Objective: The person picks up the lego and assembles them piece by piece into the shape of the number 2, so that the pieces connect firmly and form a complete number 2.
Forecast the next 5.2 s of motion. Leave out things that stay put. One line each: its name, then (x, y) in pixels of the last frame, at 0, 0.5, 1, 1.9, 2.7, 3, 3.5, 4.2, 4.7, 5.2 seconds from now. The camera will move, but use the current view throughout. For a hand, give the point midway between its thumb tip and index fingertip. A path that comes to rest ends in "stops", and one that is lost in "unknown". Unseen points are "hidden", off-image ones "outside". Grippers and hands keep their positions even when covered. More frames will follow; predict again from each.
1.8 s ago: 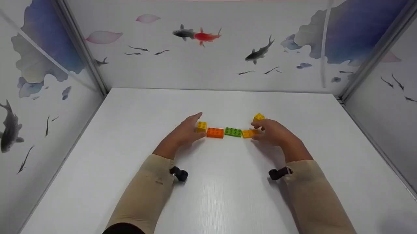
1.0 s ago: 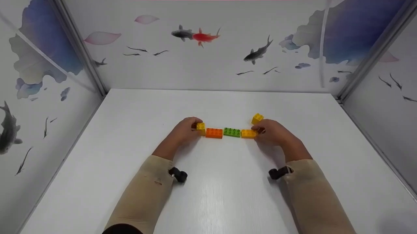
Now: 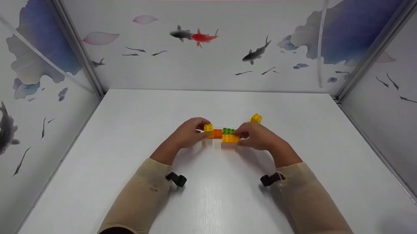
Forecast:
small yellow square brick: (208, 129) (213, 135) (215, 143) stops
orange rectangular brick: (216, 134) (216, 134) (216, 134) (216, 134) (216, 134) (216, 134) (216, 134) (216, 132) (216, 131) (225, 128)
long yellow-orange brick: (231, 138) (224, 145) (221, 149) stops
left hand: (213, 131) (217, 136) (218, 143) (219, 147) stops
right hand: (238, 141) (230, 146) (227, 150) (227, 152) (227, 152) (226, 151) (226, 137) (220, 134) (222, 133) (232, 130)

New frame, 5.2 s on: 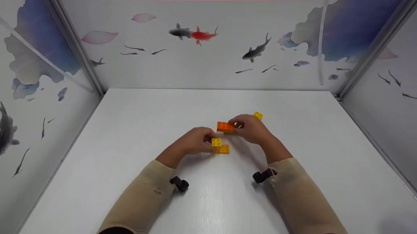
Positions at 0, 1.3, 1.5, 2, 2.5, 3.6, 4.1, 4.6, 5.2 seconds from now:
orange rectangular brick: (225, 127) (223, 136) (222, 137) (222, 138) stops
right hand: (232, 128) (230, 138) (229, 139) (229, 140) (228, 141) (231, 138) (252, 124) (262, 116) (260, 118)

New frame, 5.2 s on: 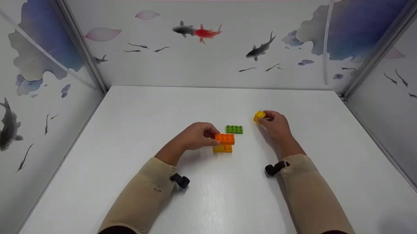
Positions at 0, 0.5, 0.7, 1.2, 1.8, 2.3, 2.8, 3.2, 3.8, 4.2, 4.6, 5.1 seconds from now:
small yellow square brick: (259, 117) (260, 117) (258, 116) (250, 115) (234, 125) (230, 133) stops
right hand: (263, 117) (264, 116) (263, 114) (254, 112) (238, 123) (235, 132) (235, 132) (235, 133) (241, 124) (243, 126) (243, 131) (243, 130)

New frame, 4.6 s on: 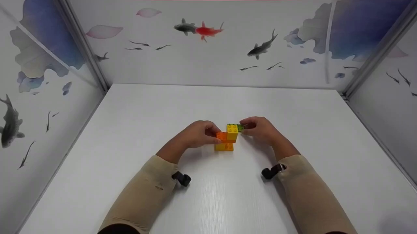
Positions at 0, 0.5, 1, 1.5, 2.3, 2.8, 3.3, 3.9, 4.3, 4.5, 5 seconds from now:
flat green brick: (240, 128) (239, 128) (238, 122) (238, 117) (229, 126) (227, 127) (227, 128) (228, 128) (228, 128) (228, 128) (228, 123)
right hand: (244, 129) (244, 129) (247, 123) (247, 119) (239, 126) (236, 128) (235, 130) (241, 123) (245, 127) (242, 132) (238, 133)

